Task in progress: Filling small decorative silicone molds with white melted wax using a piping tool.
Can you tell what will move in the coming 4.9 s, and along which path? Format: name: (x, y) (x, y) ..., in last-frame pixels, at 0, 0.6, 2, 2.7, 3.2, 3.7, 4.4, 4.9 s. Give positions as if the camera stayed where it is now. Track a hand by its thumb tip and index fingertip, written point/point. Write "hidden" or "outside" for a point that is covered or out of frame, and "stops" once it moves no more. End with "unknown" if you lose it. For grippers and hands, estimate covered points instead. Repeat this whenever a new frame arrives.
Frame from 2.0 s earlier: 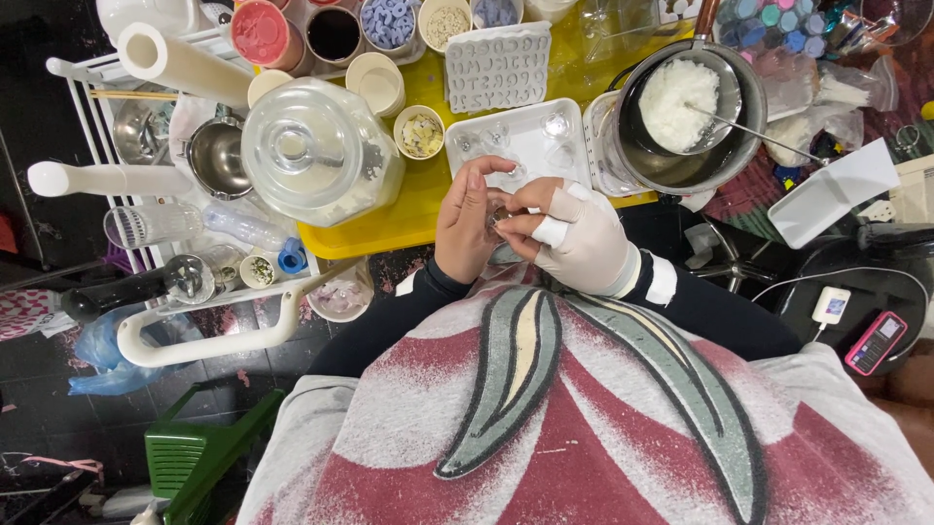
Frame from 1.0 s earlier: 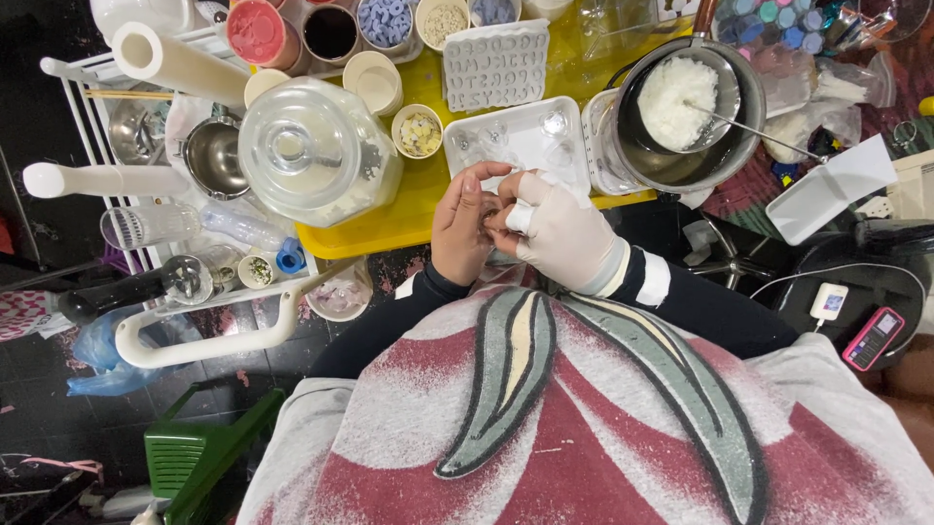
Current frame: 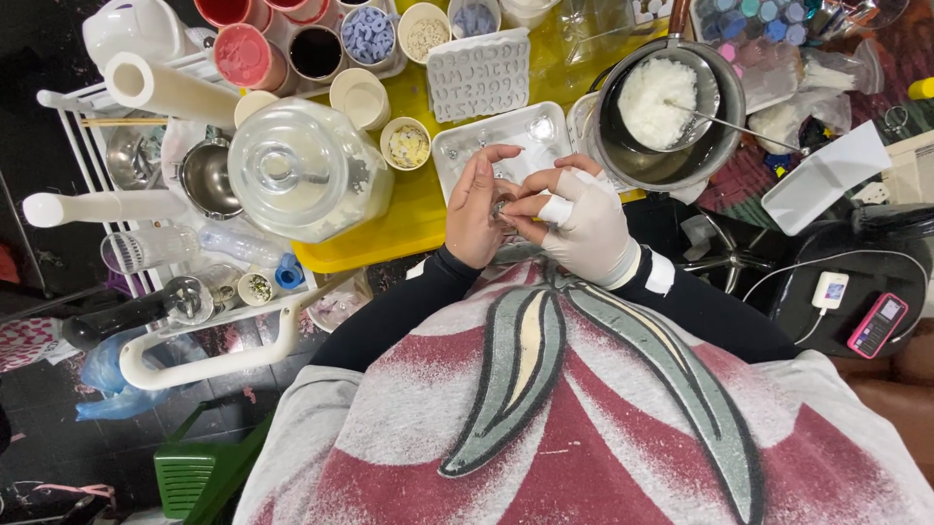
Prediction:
right hand: (509, 223)/(514, 213) (511, 222)/(510, 211) (536, 236)/(546, 231) (517, 238)/(510, 230) (554, 189)/(557, 153) (508, 228)/(502, 214) (500, 221)/(494, 209) (502, 221)/(496, 211)

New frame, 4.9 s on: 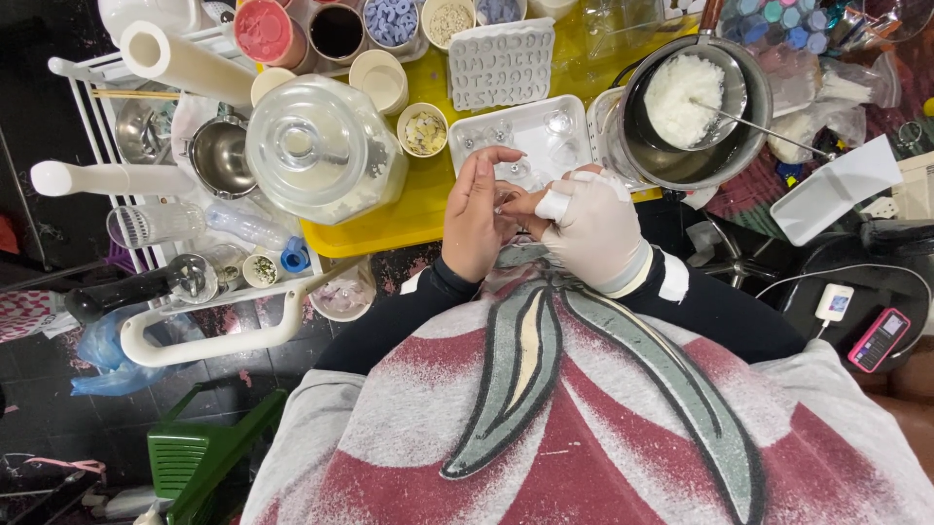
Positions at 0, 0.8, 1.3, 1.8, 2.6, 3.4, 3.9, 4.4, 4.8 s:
small metal wick tab: hidden hidden hidden hidden (552, 173) (552, 168) (506, 225) stops
left hand: (479, 160)/(516, 158) (480, 159)/(515, 155) (482, 158)/(520, 156) (490, 161)/(522, 165) (508, 180)/(544, 179) (512, 183)/(548, 167) (485, 164)/(525, 142) (485, 166)/(523, 141) (487, 171)/(523, 145)
right hand: (515, 220)/(510, 210) (512, 212)/(517, 199) (525, 219)/(521, 204) (569, 183)/(555, 160) (558, 187)/(570, 178) (559, 176)/(569, 169) (517, 236)/(525, 229) (512, 234)/(516, 222) (513, 238)/(515, 227)

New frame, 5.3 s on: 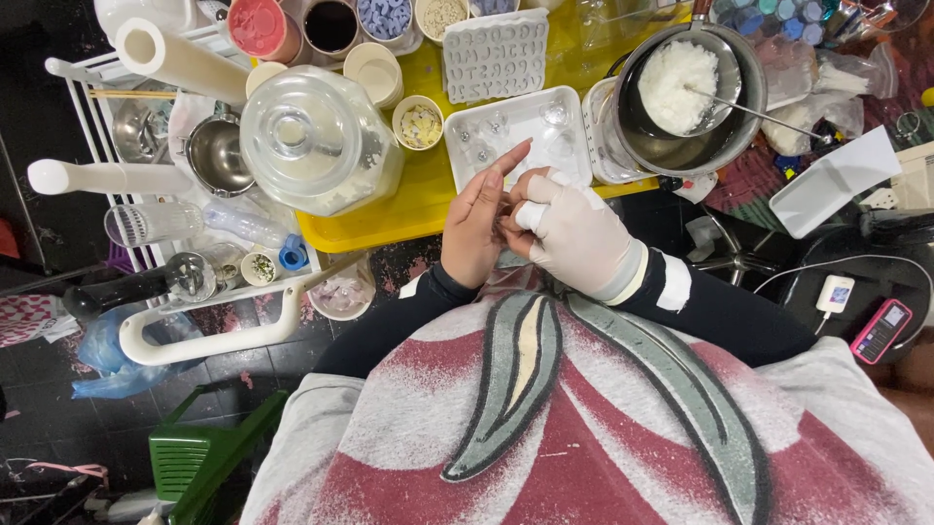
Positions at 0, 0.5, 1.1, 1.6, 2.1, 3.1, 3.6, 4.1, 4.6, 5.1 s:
small clear plastic cup: (504, 216) (505, 216) (508, 209) (524, 160) (543, 175) (550, 192) (548, 194) (548, 183) (535, 131) (537, 137)
small metal wick tab: hidden hidden (503, 215) (524, 194) (543, 175) (545, 195) (545, 198) (545, 186) (533, 128) (532, 137)
left hand: (492, 172)/(527, 145) (488, 167)/(523, 144) (489, 161)/(525, 139) (473, 161)/(506, 157) (505, 192)/(492, 194) (494, 187)/(494, 184) (500, 188)/(497, 189) (504, 191)/(497, 190) (471, 193)/(479, 203) (450, 201)/(445, 216)
right hand: (509, 238)/(510, 224) (514, 238)/(515, 223) (515, 230)/(519, 216) (525, 187)/(543, 124) (535, 196)/(555, 140) (542, 218)/(556, 170) (543, 220)/(554, 173) (540, 205)/(554, 161) (533, 146)/(526, 112) (563, 147)/(555, 123)

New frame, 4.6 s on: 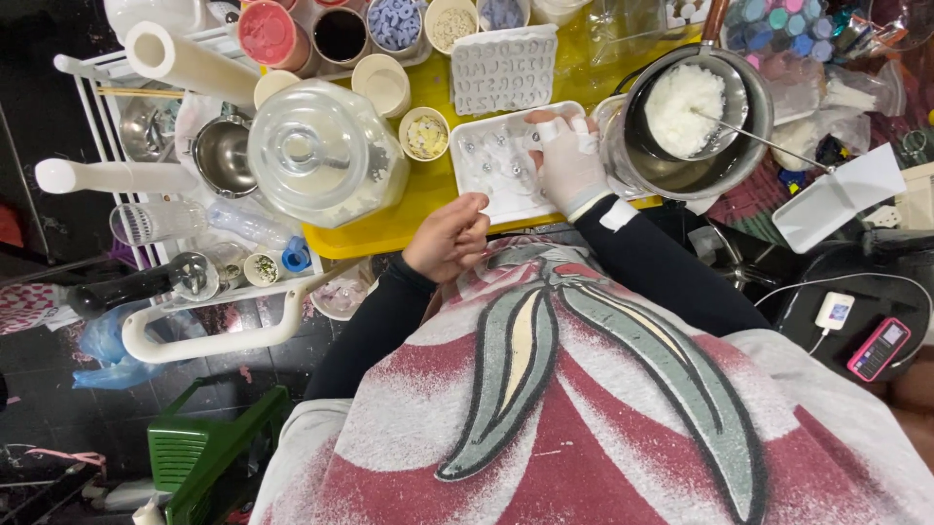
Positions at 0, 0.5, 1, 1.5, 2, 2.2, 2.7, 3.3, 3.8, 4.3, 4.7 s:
small clear plastic cup: (568, 155) (568, 155) (568, 155) (582, 161) (513, 188) (450, 216) (367, 245) (330, 268) (370, 239) (424, 193) (422, 194)
small metal wick tab: (536, 137) (508, 149) stops
left hand: (474, 199)/(481, 209) (452, 207)/(447, 222) (485, 196)/(479, 220) (492, 200)/(484, 213) (467, 181)/(476, 206) (447, 189)/(482, 197) (381, 204)/(410, 242) (387, 227)/(405, 261) (420, 209)/(432, 229) (433, 170)/(452, 163) (431, 179)/(448, 171)
right hand: (535, 154)/(528, 121) (564, 156)/(557, 132) (574, 191)/(572, 195) (578, 179)/(575, 175) (531, 212)/(517, 203) (489, 221)/(473, 213) (416, 156)/(420, 148) (425, 123)/(423, 115) (420, 123)/(428, 114) (434, 116)/(440, 113) (428, 104)/(434, 104)

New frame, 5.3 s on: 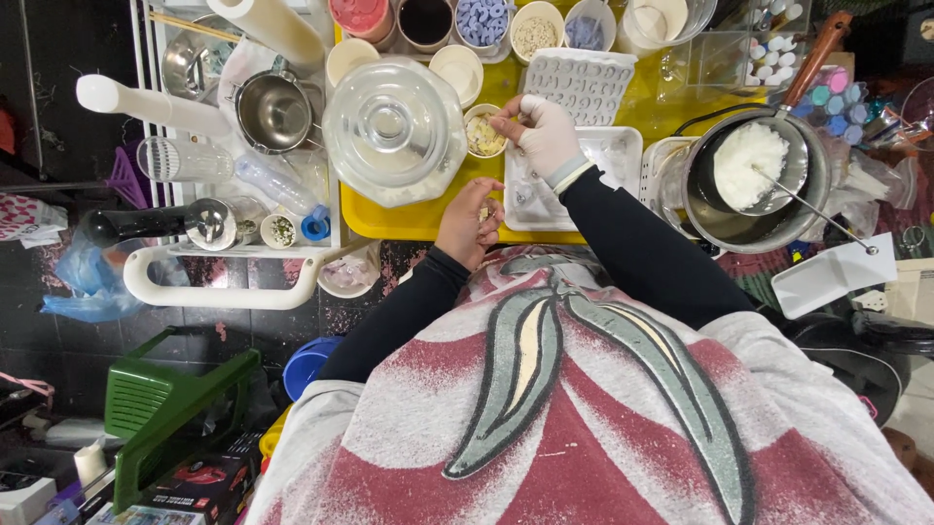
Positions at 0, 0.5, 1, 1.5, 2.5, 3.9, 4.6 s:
small clear plastic cup: (487, 213) hidden hidden hidden (548, 243) (531, 269) (545, 273)
small yellow adhesive dot: (489, 120) (523, 185) (552, 224) (573, 243) (544, 260) (529, 280) hidden
left hand: (488, 184)/(497, 188) (512, 188)/(522, 189) (543, 230)/(550, 243) (560, 250)/(569, 257) (535, 186)/(561, 225) (546, 231)/(592, 245) (539, 211)/(615, 240)
right hand: (494, 122)/(499, 121) (532, 180)/(535, 187) (558, 228)/(566, 222) (592, 245)/(586, 240) (557, 296)/(555, 299) (614, 252)/(604, 246) (581, 297)/(565, 289)

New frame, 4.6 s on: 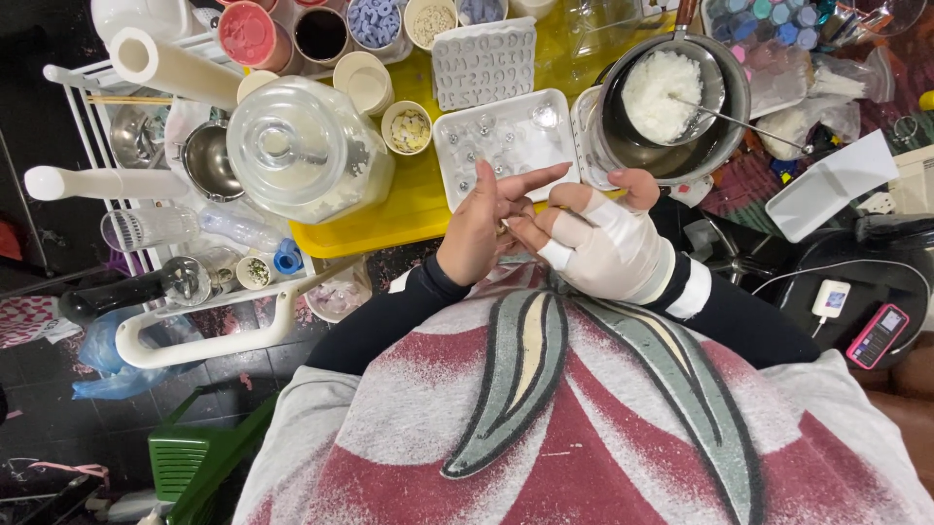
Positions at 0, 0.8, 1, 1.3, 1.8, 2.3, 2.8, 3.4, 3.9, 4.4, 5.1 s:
small clear plastic cup: (504, 219) hidden hidden hidden (503, 222) (504, 219) (503, 214) (503, 200) (508, 196) (489, 202) (472, 214)
left hand: (476, 157)/(565, 171) (459, 158)/(562, 180) (459, 158)/(562, 182) (467, 161)/(558, 188) (467, 163)/(554, 176) (465, 163)/(552, 169) (465, 161)/(554, 165) (471, 149)/(554, 157) (480, 152)/(544, 154) (487, 166)/(512, 184) (468, 170)/(501, 187)
right hand: (542, 232)/(522, 226) (543, 237)/(513, 221) (540, 236)/(516, 224) (528, 230)/(518, 228) (515, 233)/(521, 226) (517, 226)/(523, 214) (510, 227)/(519, 219) (532, 232)/(540, 218) (533, 230)/(532, 222) (603, 89)/(626, 27) (572, 50)/(615, 35)

